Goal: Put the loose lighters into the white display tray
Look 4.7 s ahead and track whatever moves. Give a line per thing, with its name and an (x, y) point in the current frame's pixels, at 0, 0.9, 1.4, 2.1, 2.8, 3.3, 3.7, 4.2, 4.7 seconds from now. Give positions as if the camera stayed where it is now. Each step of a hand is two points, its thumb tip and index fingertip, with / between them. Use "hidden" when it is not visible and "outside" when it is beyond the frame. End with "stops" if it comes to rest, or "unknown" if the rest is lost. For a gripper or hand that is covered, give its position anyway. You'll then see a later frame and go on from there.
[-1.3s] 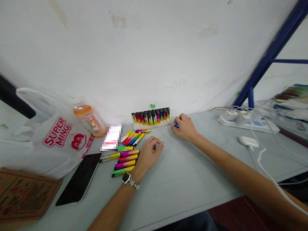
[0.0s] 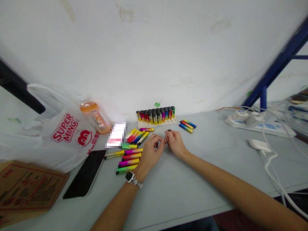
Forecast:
red and gold lighter: (169, 132) (167, 134) (169, 136) (167, 132) (167, 116) stops
blue and gold lighter: (186, 128) (186, 128) (186, 128) (186, 128) hidden hidden hidden (178, 132) (162, 130)
right hand: (165, 131)/(168, 140) (167, 128)/(162, 137) (169, 125)/(168, 139) (163, 129)/(163, 130) (167, 114)/(166, 113) (167, 113)/(165, 113) (173, 119)/(171, 111) (178, 133)/(181, 132) (159, 132)/(161, 134)

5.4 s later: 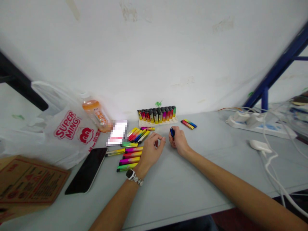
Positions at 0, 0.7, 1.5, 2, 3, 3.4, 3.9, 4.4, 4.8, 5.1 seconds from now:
blue and gold lighter: (172, 133) (171, 132) (170, 132) (173, 119) (172, 115) stops
red and gold lighter: (187, 124) (187, 124) (187, 124) hidden hidden (186, 123) (181, 128) (167, 130) (171, 130) (173, 131)
right hand: (172, 125)/(172, 139) (164, 130)/(168, 137) (164, 131)/(166, 136) (172, 118)/(173, 115) (175, 114)/(172, 110) (186, 128)/(187, 125) (183, 129)/(184, 129) (164, 134)/(165, 133) (166, 125)/(170, 136) (168, 127)/(171, 135)

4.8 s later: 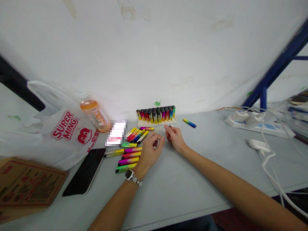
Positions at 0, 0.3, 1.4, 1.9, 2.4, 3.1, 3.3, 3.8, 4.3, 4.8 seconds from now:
red and gold lighter: (170, 130) (172, 131) (168, 132) (170, 134) (169, 131) (176, 113) stops
blue and gold lighter: (190, 123) (190, 123) (190, 123) (190, 123) (190, 123) (190, 123) (190, 123) (190, 123) (189, 120) (179, 135)
left hand: (164, 138)/(163, 144) (165, 139)/(165, 146) (165, 139)/(164, 145) (165, 139)/(165, 146) (165, 139)/(165, 146) (167, 141)/(166, 147) (168, 140)/(167, 147) (168, 140)/(167, 146) (169, 141)/(167, 147) (170, 142)/(173, 135)
right hand: (165, 125)/(169, 136) (167, 127)/(170, 135) (168, 123)/(165, 133) (168, 124)/(169, 138) (170, 122)/(164, 132) (176, 111)/(176, 108) (175, 111)/(174, 109) (175, 110)/(172, 109) (184, 120)/(185, 114) (176, 138)/(177, 135)

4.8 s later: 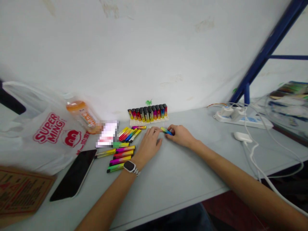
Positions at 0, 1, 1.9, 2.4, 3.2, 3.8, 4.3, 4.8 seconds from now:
blue and gold lighter: (167, 132) (166, 128) (143, 127) (152, 134) (167, 112) stops
left hand: (161, 139)/(164, 132) (162, 136)/(162, 140) (149, 125)/(151, 127) (150, 126)/(154, 141) (154, 127)/(161, 134) (157, 130)/(163, 138) (158, 131)/(164, 139) (158, 139)/(159, 140)
right hand: (167, 135)/(167, 132) (162, 127)/(166, 135) (158, 128)/(157, 130) (159, 129)/(158, 140) (167, 110)/(167, 108) (166, 110)/(166, 110) (165, 110)/(164, 110) (157, 122)/(156, 111)

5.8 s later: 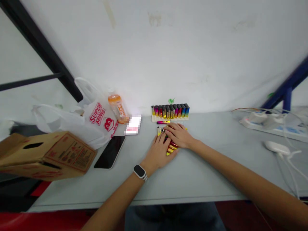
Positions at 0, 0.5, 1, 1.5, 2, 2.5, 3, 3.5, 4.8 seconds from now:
green and gold lighter: hidden hidden (170, 143) (172, 126) (193, 167) hidden hidden hidden hidden
green and gold lighter: hidden hidden hidden hidden hidden hidden (175, 128) (173, 123) (166, 123)
gold lighter: (159, 132) (164, 129) (168, 127) stops
left hand: (178, 150)/(173, 138) (179, 138)/(174, 131) (176, 144)/(170, 142) (179, 125)/(175, 124) (175, 121)/(176, 125) (174, 126)/(175, 129) (169, 125)/(170, 126) (173, 121)/(173, 124) (160, 115)/(169, 130)
right hand: (166, 132)/(163, 129) (177, 123)/(176, 124) (176, 125)/(176, 128) (177, 122)/(176, 128) (174, 125)/(173, 129) (176, 125)/(178, 128) (179, 131)/(181, 131) (173, 126)/(177, 131) (176, 123)/(176, 133)

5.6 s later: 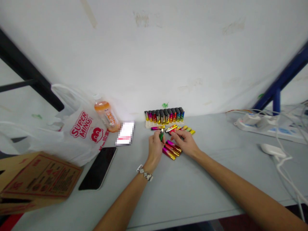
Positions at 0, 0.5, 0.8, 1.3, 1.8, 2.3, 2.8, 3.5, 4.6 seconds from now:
green and gold lighter: (161, 136) (166, 137) (172, 122) (171, 118) stops
red and gold lighter: (174, 130) (174, 130) (174, 130) (174, 130) (174, 130) (170, 129) (161, 135) (158, 135) (160, 137)
left hand: (160, 129)/(163, 141) (161, 128)/(172, 140) (161, 129)/(166, 133) (163, 130)/(166, 137) (161, 136)/(165, 135) (159, 127)/(163, 127) (157, 125)/(166, 139) (157, 126)/(163, 140) (157, 124)/(161, 140)
right hand: (171, 133)/(172, 142) (169, 134)/(169, 133) (176, 119)/(177, 118) (171, 117)/(169, 117) (176, 132)/(171, 128) (166, 132)/(164, 130) (169, 134)/(167, 131) (167, 136)/(168, 141) (165, 136)/(164, 133)

